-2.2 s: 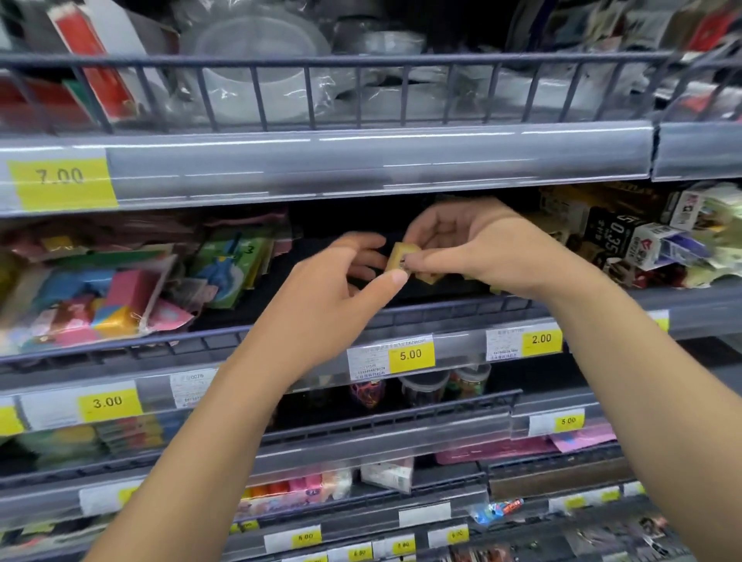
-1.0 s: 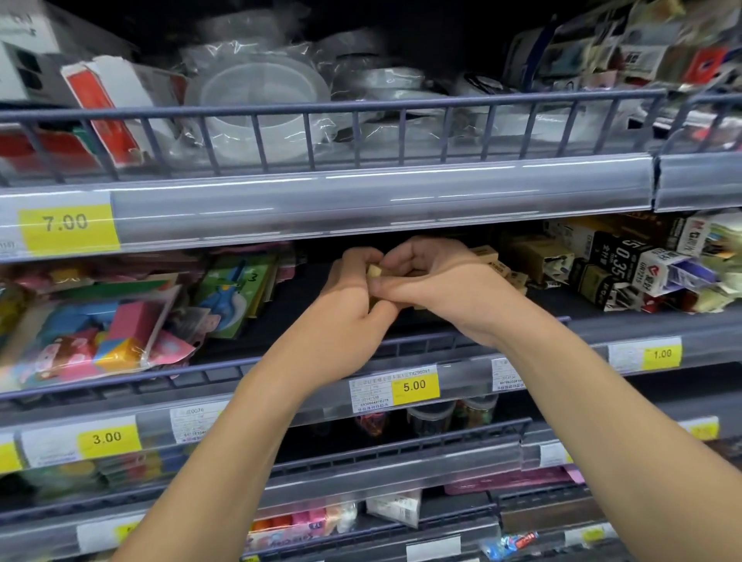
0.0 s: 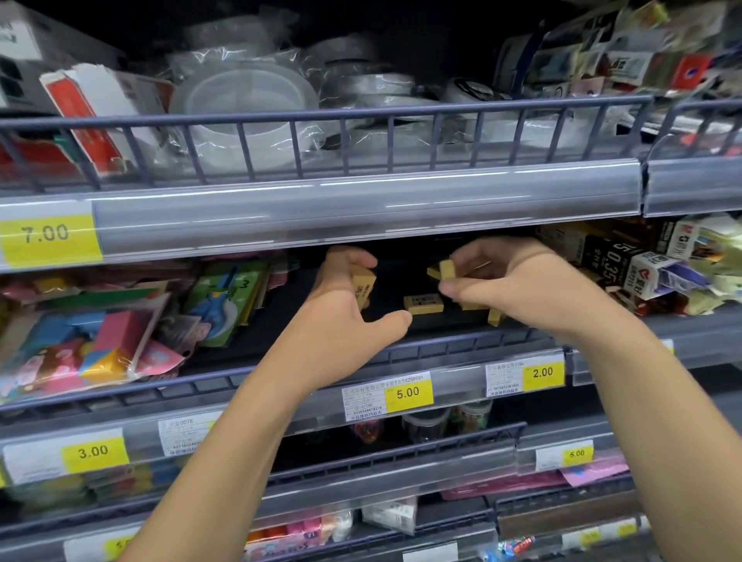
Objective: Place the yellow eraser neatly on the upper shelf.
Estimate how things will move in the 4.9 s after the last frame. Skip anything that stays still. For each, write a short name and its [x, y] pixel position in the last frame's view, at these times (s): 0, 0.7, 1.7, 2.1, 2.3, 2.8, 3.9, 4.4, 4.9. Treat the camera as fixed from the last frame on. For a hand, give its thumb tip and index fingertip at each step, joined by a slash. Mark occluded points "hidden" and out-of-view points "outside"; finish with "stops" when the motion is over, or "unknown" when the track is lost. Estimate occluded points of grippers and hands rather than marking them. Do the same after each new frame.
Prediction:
yellow eraser: [423, 304] [423, 304] [366, 287] [366, 288] [369, 288] [375, 287] hidden hidden hidden
left hand: [408, 306]/[374, 262] [386, 283]/[383, 275] [410, 303]/[377, 267] [393, 286]/[375, 275] [394, 292]/[386, 278] [398, 300]/[398, 267] [393, 302]/[396, 273] [388, 308]/[393, 279] [388, 310]/[389, 280]
right hand: [440, 287]/[449, 271] [402, 271]/[401, 269] [366, 285]/[375, 273] [384, 279]/[391, 274] [487, 270]/[477, 260] [498, 320]/[494, 305] [409, 288]/[418, 280] [520, 289]/[499, 261] [495, 281]/[493, 270]

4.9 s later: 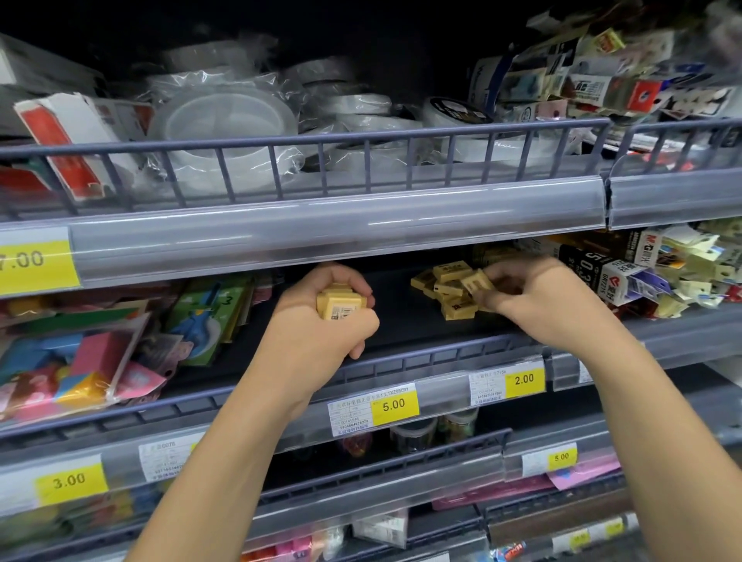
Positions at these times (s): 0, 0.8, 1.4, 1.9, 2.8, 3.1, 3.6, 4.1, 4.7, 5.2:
bunch of yellow erasers: [340, 304] outside outside hidden hidden outside outside outside outside outside
yellow eraser: [478, 284] outside outside outside outside outside outside outside outside outside
left hand: [371, 324]/[371, 295] outside outside unknown
right hand: [476, 291]/[473, 281] outside outside outside outside outside outside outside outside outside

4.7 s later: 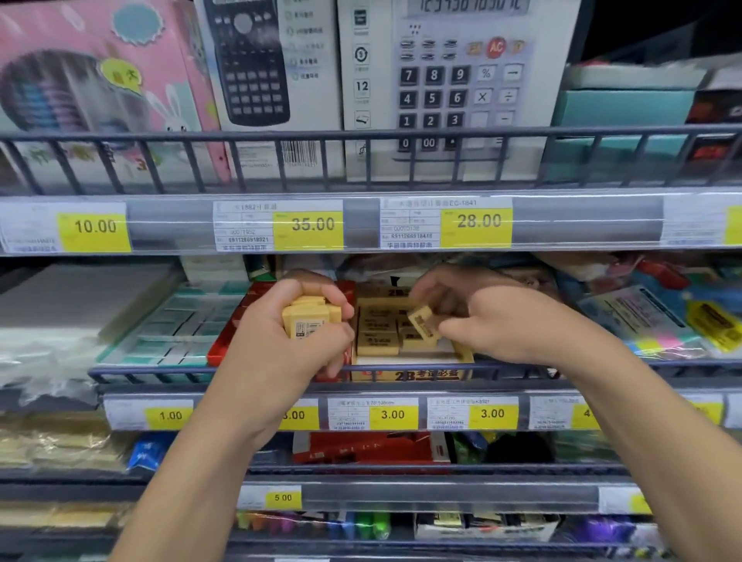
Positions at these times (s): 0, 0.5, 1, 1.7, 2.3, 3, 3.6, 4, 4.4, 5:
bunch of yellow erasers: [310, 317] [308, 311] [305, 312] [306, 317] [317, 314] [323, 315] [329, 304] [313, 302] [289, 300] [292, 297]
yellow eraser: [424, 323] [423, 345] [416, 344] [414, 350] hidden hidden [414, 351] stops
yellow eraser: hidden hidden hidden hidden hidden [383, 312] [387, 312] [379, 296] hidden hidden
left hand: [349, 335]/[345, 308] [347, 332]/[341, 304] [341, 331]/[336, 304] [342, 335]/[338, 306] [349, 324]/[350, 303] [364, 319]/[364, 312] [372, 308]/[367, 294] [354, 300]/[349, 288] [334, 305]/[323, 286] [334, 303]/[326, 283]
right hand: [430, 320]/[407, 303] [412, 343]/[403, 334] [410, 350]/[402, 323] [403, 344]/[396, 311] [362, 331]/[341, 284] [369, 321]/[383, 303] [390, 288]/[372, 282] [391, 309]/[379, 287] [431, 299]/[431, 296] [434, 319]/[431, 313]

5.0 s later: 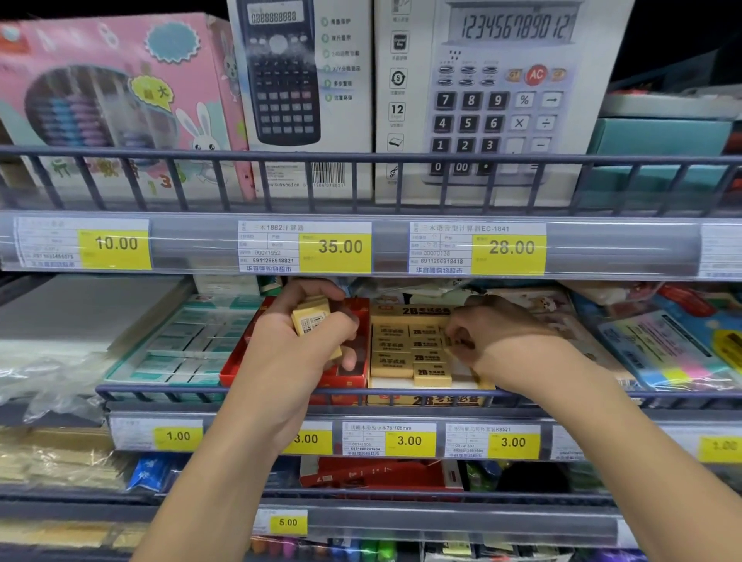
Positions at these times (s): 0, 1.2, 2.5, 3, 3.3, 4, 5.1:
bunch of yellow erasers: [312, 317] [359, 329] [346, 328] [308, 321] [317, 343] [340, 331] [347, 340]
yellow eraser: hidden [388, 319] [414, 333] [415, 346] [392, 377] stops
left hand: [355, 324]/[347, 304] [383, 289]/[404, 307] [389, 322]/[395, 317] [357, 310]/[343, 313] [328, 316]/[321, 321] [348, 306]/[352, 318] [396, 329]/[393, 334]
right hand: [451, 340]/[448, 334] [382, 352]/[387, 304] [423, 322]/[413, 311] [418, 350]/[412, 335] [395, 376]/[389, 367] [393, 377]/[382, 368] [407, 326]/[392, 290]

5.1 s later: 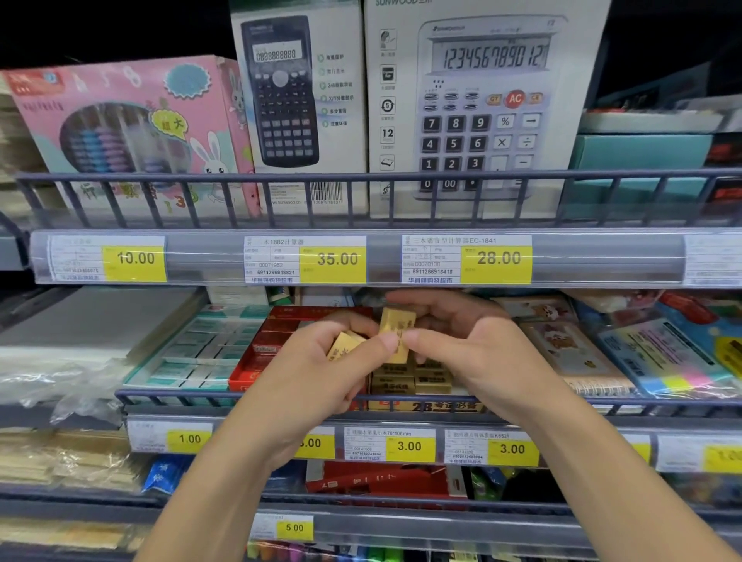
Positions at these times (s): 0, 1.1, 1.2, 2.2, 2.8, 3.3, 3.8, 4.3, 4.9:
bunch of yellow erasers: [345, 346] [321, 325] [320, 325] [329, 332] [330, 344] [322, 339] hidden hidden hidden
yellow eraser: hidden hidden hidden [363, 331] [386, 331] [414, 317] [392, 342] hidden hidden
yellow eraser: hidden hidden hidden hidden hidden hidden [328, 334] [359, 334] [394, 344]
left hand: [391, 336]/[390, 342] [326, 325]/[337, 339] [326, 321]/[336, 336] [347, 313]/[355, 328] [363, 329]/[350, 366] [329, 333]/[333, 338] [338, 338]/[337, 320] [346, 338]/[349, 324] [377, 339]/[384, 328]
right hand: [404, 333]/[389, 299] [401, 337]/[388, 314] [397, 338]/[385, 316] [375, 335]/[360, 309] [402, 333]/[395, 310] [418, 324]/[411, 302] [395, 348]/[386, 330] [384, 353]/[370, 312] [400, 318]/[392, 343]

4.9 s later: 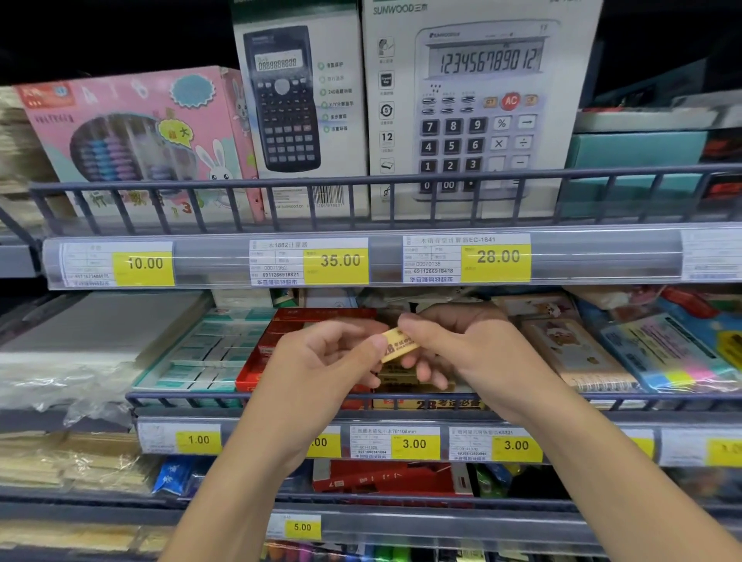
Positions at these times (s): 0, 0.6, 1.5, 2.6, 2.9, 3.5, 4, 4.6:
yellow eraser: [398, 343] [448, 355] [431, 387] hidden hidden hidden hidden hidden
left hand: [381, 338]/[387, 328] [398, 368]/[401, 363] [398, 400]/[402, 388] outside outside outside outside outside
right hand: [402, 318]/[396, 342] [455, 352]/[447, 347] [438, 377]/[430, 386] outside outside outside outside outside

